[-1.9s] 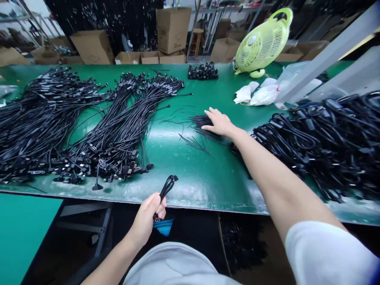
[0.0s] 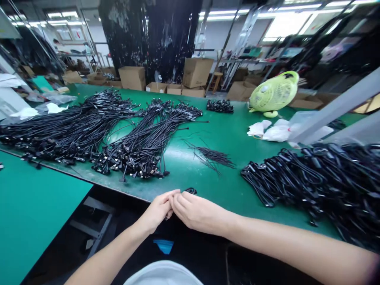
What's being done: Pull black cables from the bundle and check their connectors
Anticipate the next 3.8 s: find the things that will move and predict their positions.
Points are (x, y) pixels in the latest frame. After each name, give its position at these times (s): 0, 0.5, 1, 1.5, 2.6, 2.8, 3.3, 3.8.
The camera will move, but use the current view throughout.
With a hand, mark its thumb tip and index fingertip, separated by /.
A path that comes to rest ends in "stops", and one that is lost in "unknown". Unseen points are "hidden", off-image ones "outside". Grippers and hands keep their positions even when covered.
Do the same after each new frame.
black cable: (186, 195) (187, 188) (180, 173) (182, 174) (174, 199) (177, 194) (186, 213) (185, 194)
left hand: (179, 199)/(183, 195) (181, 191)/(183, 187) (178, 182)/(179, 172) (177, 184)/(181, 176) (175, 190)/(185, 197) (181, 198)/(183, 219) (177, 209)/(191, 207) (182, 203)/(188, 194)
right hand: (179, 212)/(175, 206) (181, 201)/(181, 199) (184, 179)/(181, 178) (183, 183)/(183, 183) (180, 196)/(183, 206) (178, 196)/(184, 208) (179, 199)/(182, 210) (179, 201)/(184, 214)

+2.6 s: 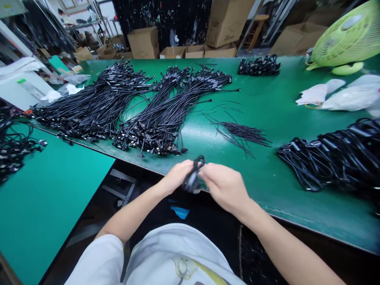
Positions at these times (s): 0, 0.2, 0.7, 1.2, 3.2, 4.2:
black cable: (194, 175) (197, 170) (207, 189) (206, 171) hidden hidden
left hand: (196, 166)/(206, 174) (202, 174)/(204, 194) (199, 185)/(213, 184) (203, 179)/(210, 171) (154, 119)/(154, 114) (178, 127)/(175, 122)
right hand: (201, 173)/(204, 182) (198, 172)/(204, 184) (200, 175)/(203, 186) (200, 177)/(205, 190) unknown

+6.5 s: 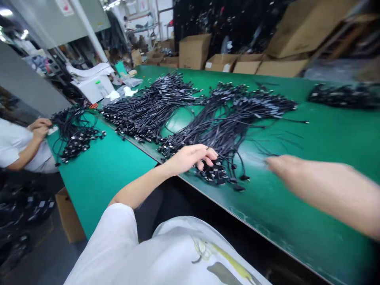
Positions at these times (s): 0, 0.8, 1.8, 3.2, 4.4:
black cable: (229, 146) (261, 149) (256, 192) (254, 224) (261, 186)
left hand: (211, 149)/(214, 159) (206, 135)/(218, 131) (257, 196)/(245, 201) (267, 220)/(248, 227) (267, 189)/(253, 198)

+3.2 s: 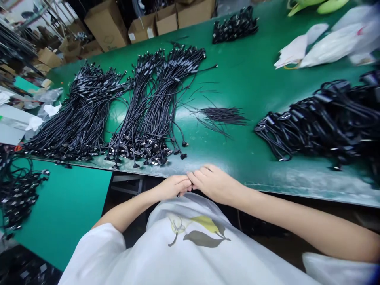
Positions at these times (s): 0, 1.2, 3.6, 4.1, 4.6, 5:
black cable: (190, 185) (180, 154) hidden hidden (174, 169) (178, 175)
left hand: (193, 178)/(189, 189) (180, 156)/(181, 166) unknown
right hand: (196, 181)/(191, 178) (226, 107)/(227, 110) unknown

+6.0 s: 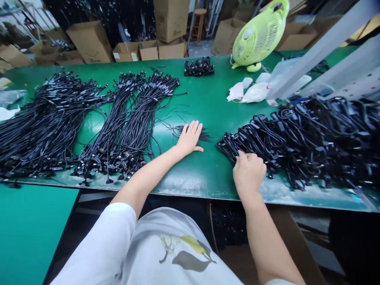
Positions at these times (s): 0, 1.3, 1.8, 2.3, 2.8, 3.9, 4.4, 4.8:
black cable: hidden hidden hidden hidden hidden (109, 113) (84, 103) (76, 126)
bunch of black twist ties: (195, 133) (178, 138) (175, 133) stops
left hand: (202, 149)/(201, 126) (174, 126)/(173, 120) (168, 133)/(172, 131) (176, 141)/(169, 126) (175, 133)/(170, 123) (96, 138)/(98, 138) (22, 171)/(33, 178) (60, 156)/(64, 161)
right hand: (236, 158)/(239, 153) (175, 149)/(179, 129) (175, 135)/(174, 128) (176, 107)/(177, 104) (181, 116)/(177, 118) (172, 120)/(172, 123) (116, 82)/(123, 86) unknown

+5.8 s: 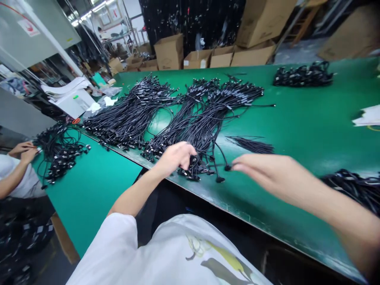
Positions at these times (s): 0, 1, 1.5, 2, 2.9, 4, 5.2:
black cable: (199, 161) (210, 158) (213, 175) (208, 178) (219, 197) (229, 194) (229, 177)
left hand: (190, 145)/(193, 154) (200, 158)/(209, 167) (213, 177)/(214, 179) (204, 166)/(213, 179) (225, 197)/(225, 204) (226, 198)/(221, 202) (228, 182)/(222, 190)
right hand: (239, 167)/(236, 170) (213, 161)/(213, 153) (231, 152)/(214, 152) (224, 153)/(216, 166) (225, 161)/(221, 168) (232, 197)/(230, 197) (269, 153)/(269, 153)

